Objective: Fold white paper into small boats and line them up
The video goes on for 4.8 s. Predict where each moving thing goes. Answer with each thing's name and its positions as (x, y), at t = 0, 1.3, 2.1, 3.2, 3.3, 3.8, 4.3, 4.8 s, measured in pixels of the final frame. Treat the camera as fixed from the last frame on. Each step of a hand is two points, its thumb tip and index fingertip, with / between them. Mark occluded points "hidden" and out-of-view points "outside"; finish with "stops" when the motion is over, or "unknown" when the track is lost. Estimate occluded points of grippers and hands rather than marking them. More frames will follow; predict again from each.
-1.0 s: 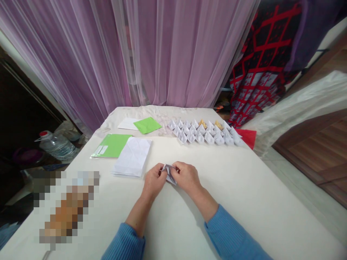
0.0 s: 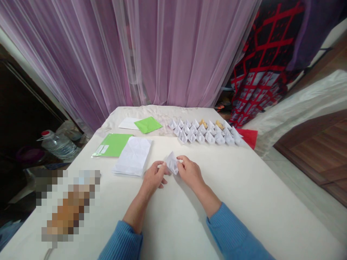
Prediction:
white paper boat: (172, 164) (176, 166) (175, 165) (178, 168) (178, 167) (178, 165) (178, 174) (177, 174)
left hand: (164, 164)/(164, 164) (168, 172)/(169, 172) (168, 174)/(170, 168) (162, 172)/(168, 166) (162, 171)/(168, 165) (166, 166)/(167, 157) (177, 179)/(174, 179) (175, 170)/(173, 178)
right hand: (179, 163)/(176, 159) (182, 162)/(180, 164) (180, 157)/(178, 157) (173, 180)/(177, 174) (174, 177)/(176, 174) (188, 168)/(188, 171) (188, 170)/(190, 174) (183, 173)/(187, 178)

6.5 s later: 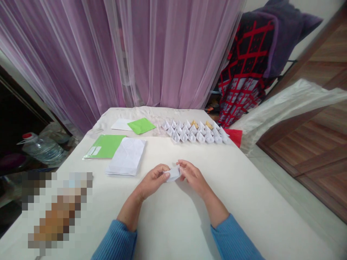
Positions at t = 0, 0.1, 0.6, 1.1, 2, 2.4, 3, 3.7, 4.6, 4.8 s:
white paper boat: (173, 173) (174, 174) (170, 161) (166, 144) (166, 138) stops
left hand: (171, 174)/(169, 177) (170, 175)/(169, 177) (156, 166)/(157, 158) (153, 164)/(155, 158) (154, 165)/(156, 159) (154, 165)/(156, 159) (154, 165)/(156, 159) (153, 167)/(157, 162) (126, 167)/(128, 164) (123, 166)/(125, 170)
right hand: (180, 168)/(177, 164) (178, 173)/(176, 173) (174, 169)/(170, 161) (171, 153)/(169, 152) (169, 146)/(168, 142) (169, 143)/(167, 145) (169, 145)/(169, 140) (181, 184)/(176, 187) (181, 191)/(177, 194) (181, 192)/(177, 195)

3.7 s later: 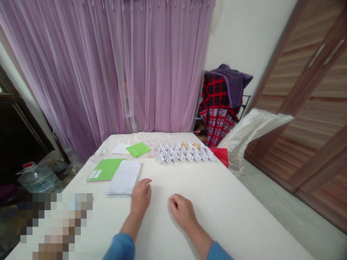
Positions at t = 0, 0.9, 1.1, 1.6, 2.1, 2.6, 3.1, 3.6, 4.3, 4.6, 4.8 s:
white paper sheet: (125, 177) (125, 176) (126, 176) (156, 193) (169, 204) (170, 211) (169, 205) stops
left hand: (148, 185)/(152, 181) (124, 187)/(126, 185) (121, 187)/(123, 191) (152, 209)/(155, 209) (152, 230)/(159, 219) (164, 233)/(167, 229) (158, 204)/(157, 201) (179, 233)/(176, 206) (179, 233)/(175, 206) (178, 231)/(176, 208) (176, 224)/(174, 211)
right hand: (173, 201)/(170, 204) (174, 207)/(171, 211) (174, 208)/(171, 212) (175, 210)/(170, 193) (185, 218)/(177, 220) (187, 228)/(181, 229) (179, 202)/(183, 211) (179, 200)/(179, 206) (178, 201)/(181, 210) (178, 205)/(179, 213) (180, 207)/(178, 211)

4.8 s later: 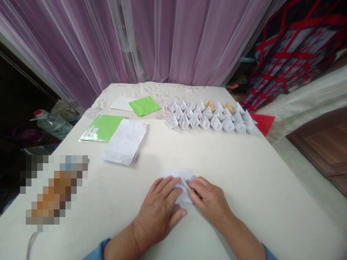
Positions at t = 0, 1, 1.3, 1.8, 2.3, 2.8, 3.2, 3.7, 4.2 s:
left hand: (183, 208)/(182, 191) (169, 177)/(172, 170) (167, 179)/(169, 173) (190, 212)/(189, 187) (191, 215)/(186, 184) (191, 214)/(186, 184) (190, 213)/(186, 183) (190, 212)/(185, 183) (188, 209)/(185, 184)
right hand: (192, 187)/(187, 190) (188, 184)/(188, 182) (186, 174)/(188, 178) (188, 174)/(187, 180) (188, 172)/(186, 176) (188, 171)/(186, 176) (188, 171)/(186, 175) (187, 171)/(186, 175) (193, 171)/(191, 174)

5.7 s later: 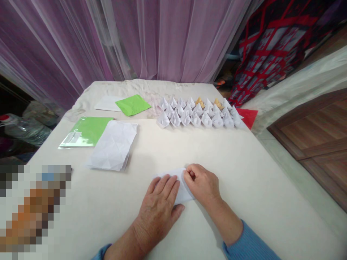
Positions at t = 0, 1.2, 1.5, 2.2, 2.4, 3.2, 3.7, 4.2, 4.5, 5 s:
left hand: (183, 204)/(180, 183) (162, 180)/(176, 172) (161, 178)/(175, 168) (161, 177)/(175, 166) (162, 178)/(176, 166) (163, 179)/(175, 167) (161, 177)/(176, 167) (162, 180)/(176, 167) (166, 193)/(177, 169) (165, 199)/(170, 170)
right hand: (189, 170)/(187, 175) (180, 175)/(186, 153) (181, 188)/(187, 157) (176, 217)/(172, 188) (173, 221)/(167, 193) (164, 233)/(156, 206) (168, 244)/(165, 202) (191, 229)/(187, 198) (188, 222)/(187, 192) (176, 224)/(175, 190)

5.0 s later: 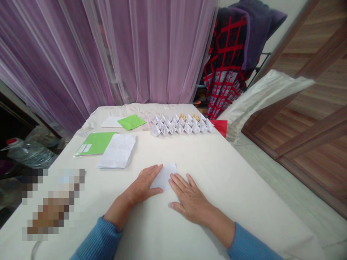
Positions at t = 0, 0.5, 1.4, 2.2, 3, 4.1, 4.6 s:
white paper sheet: (164, 178) (164, 178) (164, 175) (163, 176) (164, 179) (168, 166) (167, 175)
left hand: (161, 190)/(163, 166) (155, 190)/(160, 176) (160, 177)/(161, 174) (158, 196)/(161, 181) (162, 196)/(162, 179) (163, 184)/(166, 170) (156, 190)/(165, 181)
right hand: (170, 205)/(168, 181) (176, 203)/(173, 180) (170, 173)/(163, 166) (168, 202)/(162, 182) (169, 191)/(165, 173) (174, 167)/(174, 170) (183, 183)/(171, 175)

